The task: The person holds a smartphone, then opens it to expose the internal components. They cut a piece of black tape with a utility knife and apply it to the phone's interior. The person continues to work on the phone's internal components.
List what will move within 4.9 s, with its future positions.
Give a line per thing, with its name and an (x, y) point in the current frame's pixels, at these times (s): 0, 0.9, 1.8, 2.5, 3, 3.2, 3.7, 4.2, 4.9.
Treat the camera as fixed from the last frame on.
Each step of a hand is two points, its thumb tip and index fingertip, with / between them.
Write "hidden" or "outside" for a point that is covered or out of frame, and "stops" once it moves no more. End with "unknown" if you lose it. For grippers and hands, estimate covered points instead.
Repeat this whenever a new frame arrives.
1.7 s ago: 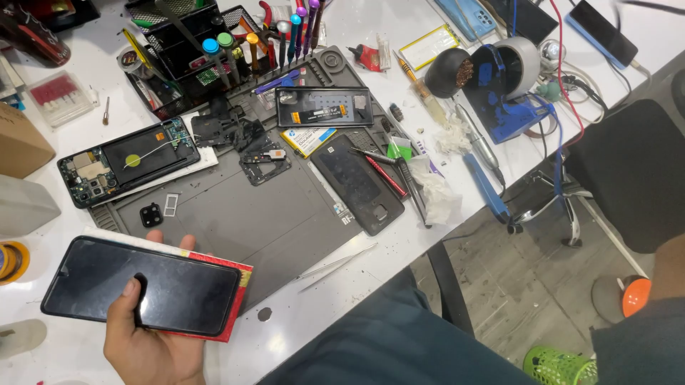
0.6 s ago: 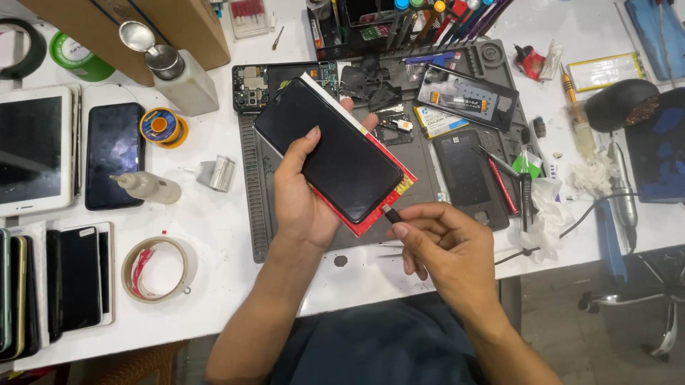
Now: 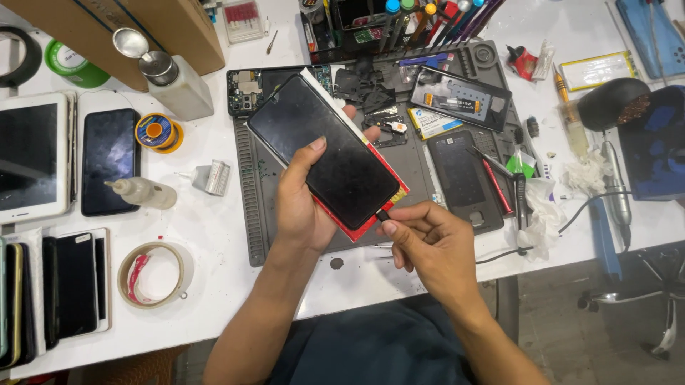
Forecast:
black smartphone with open back: (324, 151) (329, 157) (334, 158) (338, 160) (331, 159) (328, 159) (327, 160) (333, 163) (337, 165)
black charging cable: (521, 251) (503, 263) (466, 262) stops
left hand: (320, 141)/(350, 112) (332, 146)/(345, 119) (341, 152)/(350, 121) (291, 140)/(337, 111) (264, 146)/(325, 110) (261, 146)/(322, 110) (262, 148)/(320, 112) (264, 148)/(325, 111) (268, 154)/(327, 113)
right hand: (386, 224)/(390, 220) (387, 221)/(429, 168) (349, 222)/(401, 162) (365, 285)/(379, 265) (331, 289)/(332, 289) stops

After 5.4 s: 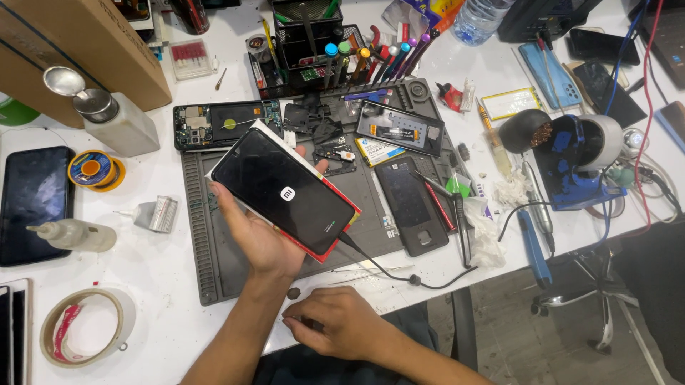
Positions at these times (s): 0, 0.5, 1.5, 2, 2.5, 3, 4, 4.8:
black smartphone with open back: (284, 192) (283, 193) (281, 191) (271, 192) (236, 199) (218, 214) (210, 217) (231, 197)
red and white flat packet: (319, 180) (319, 180) (317, 176) (309, 180) (248, 233) (240, 240) (229, 239) (243, 240)
black charging cable: (414, 280) (414, 280) (414, 280) (414, 280) (414, 280) (414, 280) (414, 280) (406, 257)
left hand: (211, 187)/(271, 143) (210, 188)/(270, 142) (211, 187)/(270, 142) (204, 186)/(259, 150) (181, 209)/(202, 171) (181, 226)/(194, 194) (163, 228)/(196, 195) (175, 202)/(244, 161)
right hand: (287, 319)/(289, 320) (287, 318)/(289, 320) (288, 319)/(290, 321) (301, 316)/(307, 302) (295, 251)/(286, 190) (294, 253)/(279, 164) (309, 303)/(305, 299) (317, 236)/(315, 219)

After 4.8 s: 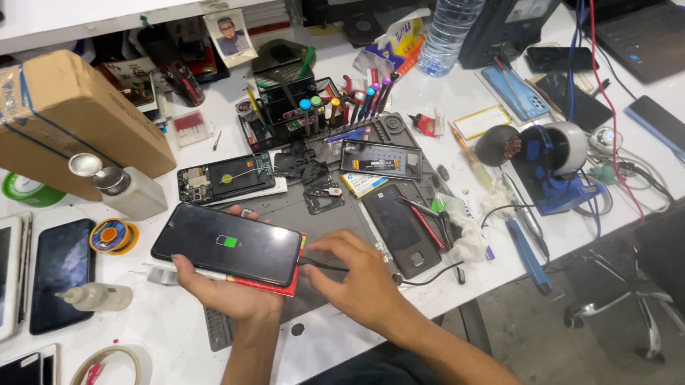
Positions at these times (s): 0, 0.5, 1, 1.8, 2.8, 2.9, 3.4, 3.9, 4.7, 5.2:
black smartphone with open back: (227, 244) (238, 240) (242, 241) (229, 245) (267, 235) (275, 235) (290, 235) (305, 229) hidden hidden
red and white flat packet: (241, 281) (255, 283) (257, 284) (241, 287) (269, 276) (277, 277) (280, 274) (273, 214) (314, 221) (305, 233)
left hand: (178, 254)/(236, 211) (178, 255)/(250, 203) (180, 254)/(256, 206) (173, 260)/(213, 209) (214, 230)/(269, 196) (221, 228)/(280, 195) (250, 197)/(281, 206) (276, 223)/(285, 204) (306, 199)/(238, 188) (273, 208)/(248, 197)
right hand: (308, 269)/(306, 253) (315, 269)/(312, 261) (315, 273)/(318, 267) outside/(658, 171) (537, 228)/(521, 205) (504, 229)/(490, 205) (319, 216)/(306, 202) (332, 214)/(296, 197) (309, 243)/(300, 207) (301, 241)/(297, 205)

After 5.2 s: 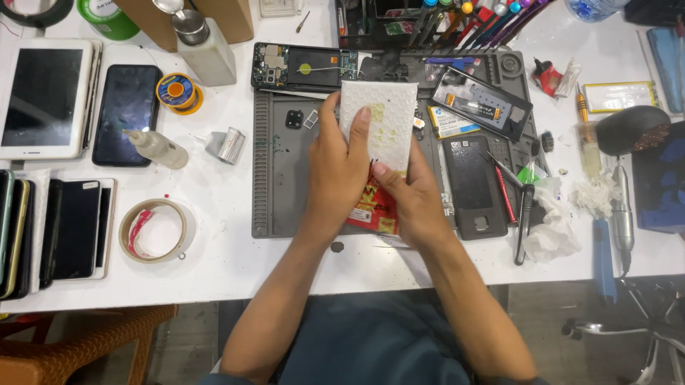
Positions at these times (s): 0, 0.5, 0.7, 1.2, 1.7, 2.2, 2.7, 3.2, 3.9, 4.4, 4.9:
black smartphone with open back: hidden (366, 190) (363, 193) (359, 198) (365, 198) (350, 187) (356, 185) (354, 191) stops
red and white flat packet: (378, 152) (340, 219) (339, 223) (352, 226) (368, 226) (353, 160) (360, 158) (356, 163) stops
small black phone speaker module: (417, 123) (417, 123) (417, 123) (417, 123) (417, 123) (417, 123) (417, 123) (401, 115) (422, 170) (419, 176) (419, 176)
roll of black tape: (37, 6) (37, 6) (37, 6) (37, 6) (37, 6) (37, 6) (37, 6) (37, 6) (37, 6) (37, 6) (168, 87)
left hand: (365, 109)/(332, 90) (308, 201)/(316, 196) (304, 201)/(306, 204) (334, 236)/(329, 165) (342, 238)/(348, 158) (320, 218)/(324, 154) (344, 216)/(342, 154) (372, 227)/(380, 177) (391, 230)/(393, 180) (337, 222)/(329, 169) unknown
right hand: (379, 158)/(383, 117) (376, 208)/(346, 193) (376, 217)/(350, 192) (380, 234)/(375, 169) (398, 236)/(396, 163) (383, 221)/(383, 154) (424, 112)/(426, 104) (415, 124)/(418, 119) (427, 182)/(427, 170) (417, 244)/(413, 238) (432, 264)/(433, 263)

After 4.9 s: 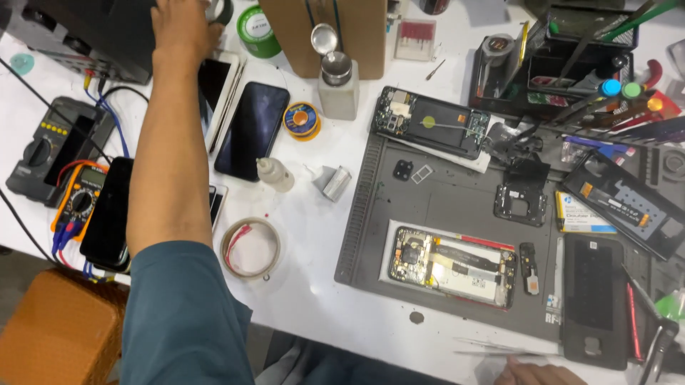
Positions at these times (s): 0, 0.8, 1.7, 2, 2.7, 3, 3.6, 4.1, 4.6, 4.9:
roll of black tape: (322, 156) (551, 369) outside outside (535, 346) (503, 382) outside outside outside outside
right hand: (512, 358)/(513, 357) outside/(602, 319) outside/(604, 363) outside/(612, 365) (479, 374)/(513, 334) outside/(480, 371) outside outside outside outside

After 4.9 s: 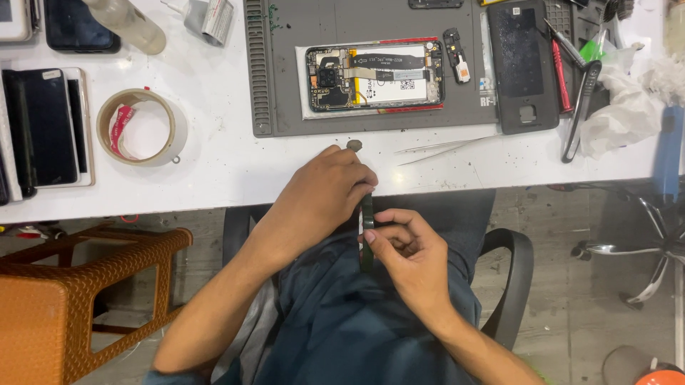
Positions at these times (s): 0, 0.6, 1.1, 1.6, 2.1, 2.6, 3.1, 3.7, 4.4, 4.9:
roll of black tape: (366, 233) (370, 234) (367, 233) (371, 231) (370, 230) (369, 231) (369, 230) (369, 231) (369, 232) (368, 256)
blue utility knife: (669, 152) (669, 152) (550, 174) (428, 196) (401, 183) (397, 185) (397, 185) (398, 185) (394, 185) (444, 172)
left hand: (366, 186)/(370, 189) (347, 213)/(366, 190) (330, 228)/(336, 219) (369, 193)/(383, 225) (368, 189)/(382, 224) (367, 190)/(382, 223) (368, 190)/(382, 223) (367, 189)/(382, 222) (368, 189)/(384, 223) (376, 217)/(381, 250)
right hand: (367, 235)/(375, 222) (409, 219)/(414, 204) outside/(683, 199) (444, 215)/(440, 190) (417, 187)/(404, 174) (407, 190)/(396, 178) (410, 193)/(394, 179) (407, 194)/(394, 178) (412, 194)/(398, 177) (451, 176)/(443, 162)

